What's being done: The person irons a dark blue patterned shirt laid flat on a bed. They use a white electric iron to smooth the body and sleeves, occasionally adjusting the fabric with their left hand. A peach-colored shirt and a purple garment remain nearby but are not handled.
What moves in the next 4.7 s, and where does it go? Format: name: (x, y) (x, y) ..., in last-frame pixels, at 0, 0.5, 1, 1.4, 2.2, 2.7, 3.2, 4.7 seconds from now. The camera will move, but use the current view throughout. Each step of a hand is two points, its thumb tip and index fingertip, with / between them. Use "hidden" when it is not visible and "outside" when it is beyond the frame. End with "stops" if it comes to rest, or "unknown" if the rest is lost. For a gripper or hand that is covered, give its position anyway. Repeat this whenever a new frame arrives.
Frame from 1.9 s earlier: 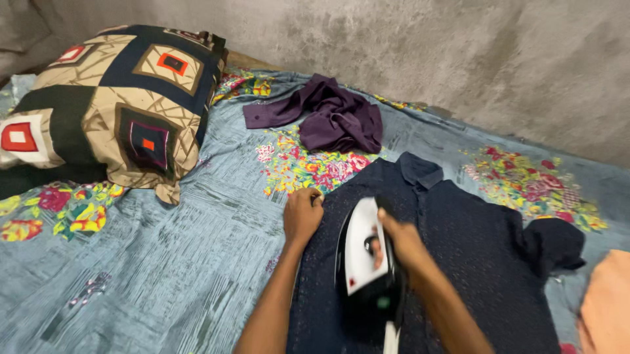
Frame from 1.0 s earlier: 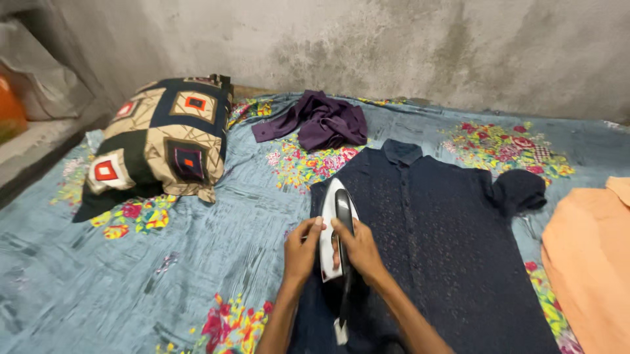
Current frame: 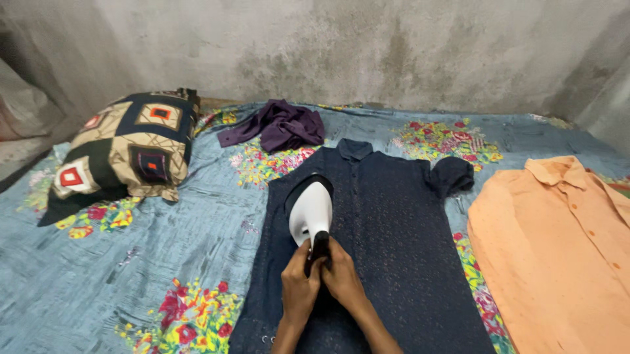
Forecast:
white and black electric iron: (311, 216) (320, 207) stops
dark blue patterned shirt: (359, 251) (359, 251) (351, 232) (359, 227) (355, 247) (359, 250) (359, 251) (360, 244)
left hand: (320, 256)/(310, 237) (355, 259)/(348, 252) (429, 253)/(423, 242) (418, 251)/(417, 244) (403, 273)/(398, 263) (444, 308)/(427, 284) (416, 288)/(408, 274) (419, 200)/(406, 184)
right hand: (324, 259)/(324, 233) (414, 244)/(420, 226) (456, 177)/(456, 170) (447, 216)/(443, 198) (450, 290)/(449, 299) (482, 343)/outside (474, 328)/(477, 322) (470, 236)/(473, 227)

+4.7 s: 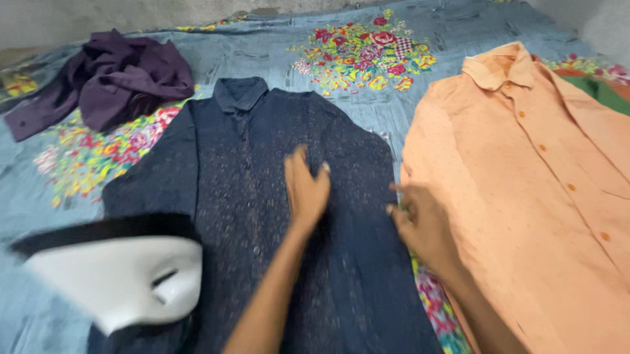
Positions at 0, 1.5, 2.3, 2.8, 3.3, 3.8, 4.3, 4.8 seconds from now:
white and black electric iron: (123, 277) (113, 263) (413, 323) (333, 170) (319, 135) (363, 204) (346, 140) outside
left hand: (324, 167)/(303, 148) (171, 315)/(134, 295) (423, 281)/(414, 292) (308, 249)/(305, 238) (311, 250)/(304, 233) (321, 263)/(325, 238) (326, 257)/(322, 234) (326, 259)/(322, 236)
right hand: (394, 210)/(398, 194) outside (449, 319)/(437, 273) (371, 148)/(355, 139) (344, 106)/(334, 101) (407, 189)/(390, 175) (373, 117)/(364, 110) (482, 351)/(453, 313)

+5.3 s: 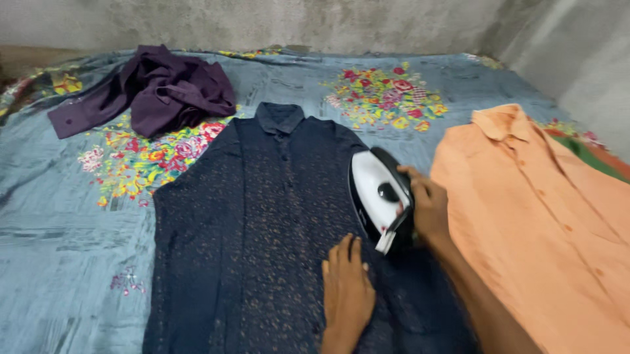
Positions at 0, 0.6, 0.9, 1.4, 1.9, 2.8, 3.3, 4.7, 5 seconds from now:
white and black electric iron: (382, 197) (378, 182) (424, 255) (447, 319) (431, 291) (362, 321) (352, 269) (355, 293) (336, 187)
left hand: (364, 266)/(356, 238) (358, 261)/(352, 235) (364, 259)/(360, 238) outside/(371, 323) (379, 353)/(371, 327) (299, 331)/(287, 307) (289, 313)/(278, 296) (384, 305)/(347, 281) (348, 167)/(326, 159)
right hand: (416, 181)/(401, 173) (404, 166)/(391, 155) (459, 241)/(442, 222) (505, 306)/(474, 285) (449, 338)/(479, 286) (367, 351)/(389, 326) (365, 289)/(379, 274) (362, 353)/(377, 302) (382, 178)/(377, 160)

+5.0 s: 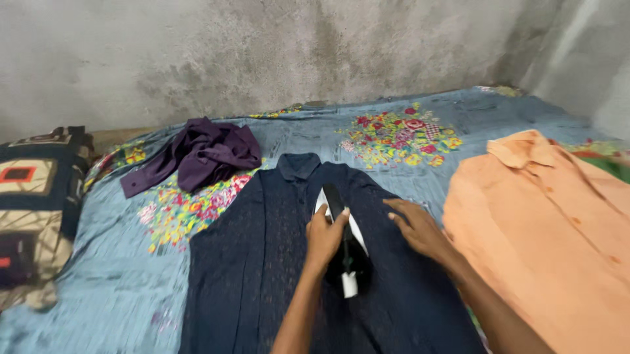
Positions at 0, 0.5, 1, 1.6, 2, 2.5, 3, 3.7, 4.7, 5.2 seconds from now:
white and black electric iron: (341, 231) (336, 186) (344, 187) (359, 236) (386, 212) (388, 218) (408, 264) (412, 268) (420, 266) outside
left hand: (348, 212)/(332, 206) (339, 174)/(332, 169) (344, 168)/(335, 167) (349, 220)/(346, 202) (384, 195)/(377, 185) (396, 202)/(373, 197) (421, 241)/(392, 231) (438, 253)/(403, 241) (400, 353)/(406, 335) outside
right hand: (388, 220)/(383, 202) (379, 194)/(376, 176) (366, 192)/(363, 176) (414, 237)/(416, 217) (428, 228)/(424, 210) (434, 234)/(430, 215) outside outside (430, 264)/(438, 231) outside/(510, 347)

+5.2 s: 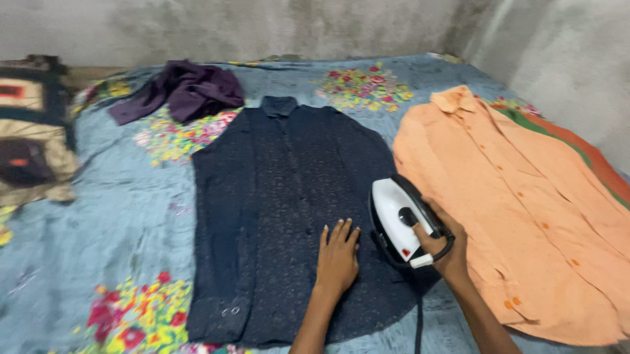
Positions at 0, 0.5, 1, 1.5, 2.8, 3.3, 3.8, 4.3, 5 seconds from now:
white and black electric iron: (404, 222) (347, 195) (234, 176) (238, 128) (232, 258) (230, 203) (268, 202) (260, 124) (262, 164)
left hand: (354, 245)/(357, 226) (219, 228)/(210, 214) (206, 226)/(198, 211) (202, 227)/(200, 215) (213, 247)/(202, 229) (207, 266)/(202, 248) (243, 223)/(239, 205) (246, 205)/(242, 195) (244, 208)/(242, 197)
right hand: (416, 224)/(426, 198) (353, 189)/(364, 163) (242, 174)/(250, 150) (240, 124)/(246, 103) (240, 266)/(246, 219) (235, 209)/(239, 173) (272, 205)/(280, 172) (259, 120)/(261, 99) (267, 165)/(270, 137)

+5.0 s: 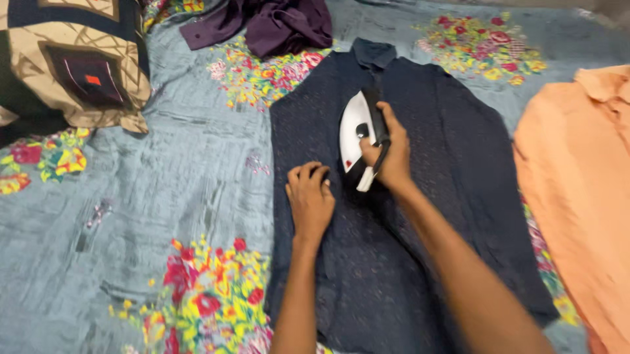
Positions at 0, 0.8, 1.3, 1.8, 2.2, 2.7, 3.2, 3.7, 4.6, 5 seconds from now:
white and black electric iron: (361, 138) (376, 276) outside (460, 290) (445, 209) (453, 216) (465, 211) (443, 188) (449, 193) (414, 91)
left hand: (327, 184)/(327, 171) (329, 237)/(329, 219) (333, 237)/(336, 225) (399, 216)/(401, 198) (396, 213)/(399, 194) (450, 323)/(460, 301) (544, 325)/(545, 313) outside/(476, 314) (407, 199)/(403, 181) (394, 187)/(387, 171)
right hand: (368, 140)/(379, 105) (383, 290)/(397, 235) outside/(465, 328) (478, 304)/(491, 259) (453, 212)/(469, 178) (462, 219)/(481, 183) (480, 206)/(484, 168) (459, 190)/(466, 152) (464, 202)/(475, 169) (423, 90)/(434, 62)

